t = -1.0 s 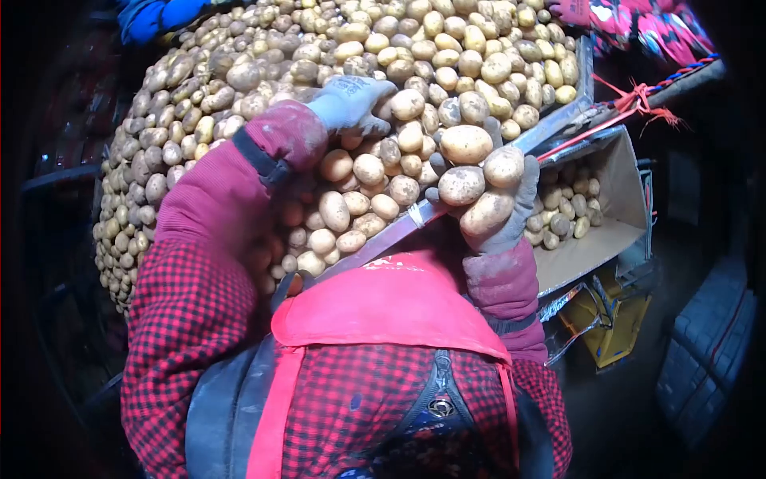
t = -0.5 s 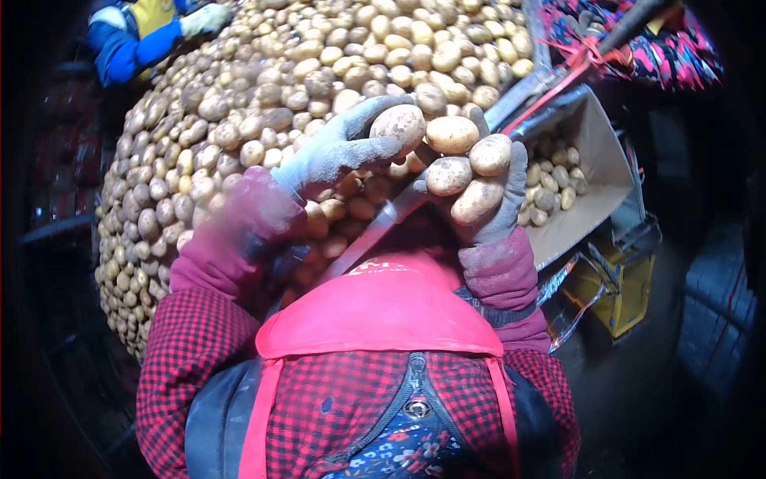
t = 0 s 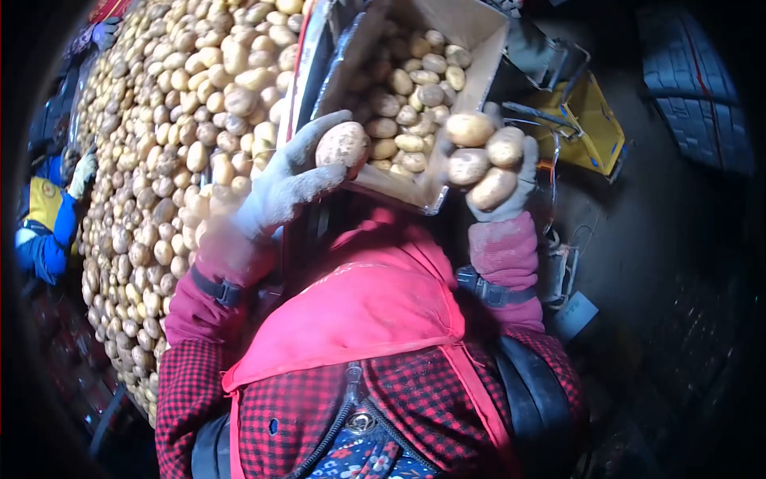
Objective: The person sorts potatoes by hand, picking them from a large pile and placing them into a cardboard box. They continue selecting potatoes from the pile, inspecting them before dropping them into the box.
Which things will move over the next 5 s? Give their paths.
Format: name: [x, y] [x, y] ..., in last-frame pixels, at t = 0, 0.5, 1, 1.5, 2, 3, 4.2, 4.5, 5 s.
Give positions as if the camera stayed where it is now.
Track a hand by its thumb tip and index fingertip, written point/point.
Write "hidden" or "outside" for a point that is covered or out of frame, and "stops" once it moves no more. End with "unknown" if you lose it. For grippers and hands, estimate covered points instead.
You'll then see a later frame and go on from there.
large dirt-speckled potato: [342, 147] [373, 152] hidden hidden hidden hidden hidden hidden hidden
left hand: [343, 171]/[348, 120] [379, 175]/[380, 123] [433, 220]/[458, 172] [215, 244]/[206, 206] [178, 169]/[148, 129] [173, 84]/[151, 61] [183, 95]/[177, 69] [174, 145]/[168, 116] [234, 164]/[228, 143]
right hand: [533, 140]/[486, 113] [546, 187]/[541, 180] [585, 212]/[581, 201] [335, 93]/[308, 83] [258, 143]/[251, 144] [260, 130]/[260, 142] [263, 133]/[260, 138] stops

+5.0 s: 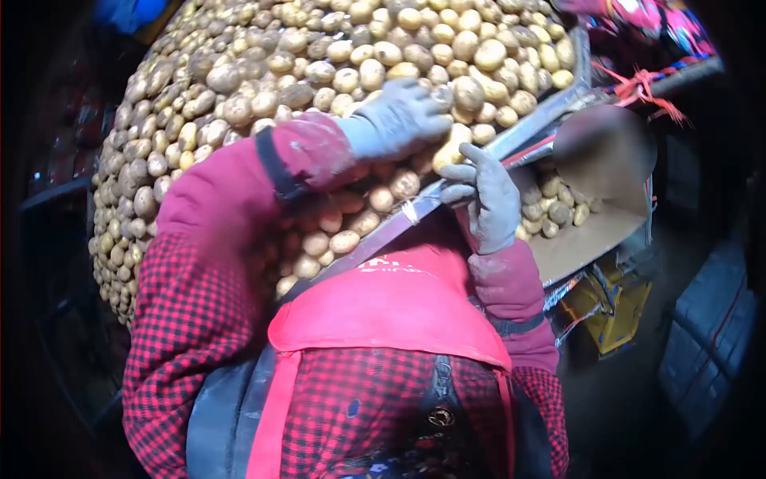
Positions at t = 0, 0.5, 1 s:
small yellow potato: [449, 159] [569, 297] hidden
left hand: [418, 141]/[433, 122] [475, 228]/[519, 207] [464, 204]/[497, 203]
right hand: [484, 163]/[460, 147] [571, 301]/[570, 280] [547, 370]/[547, 365]

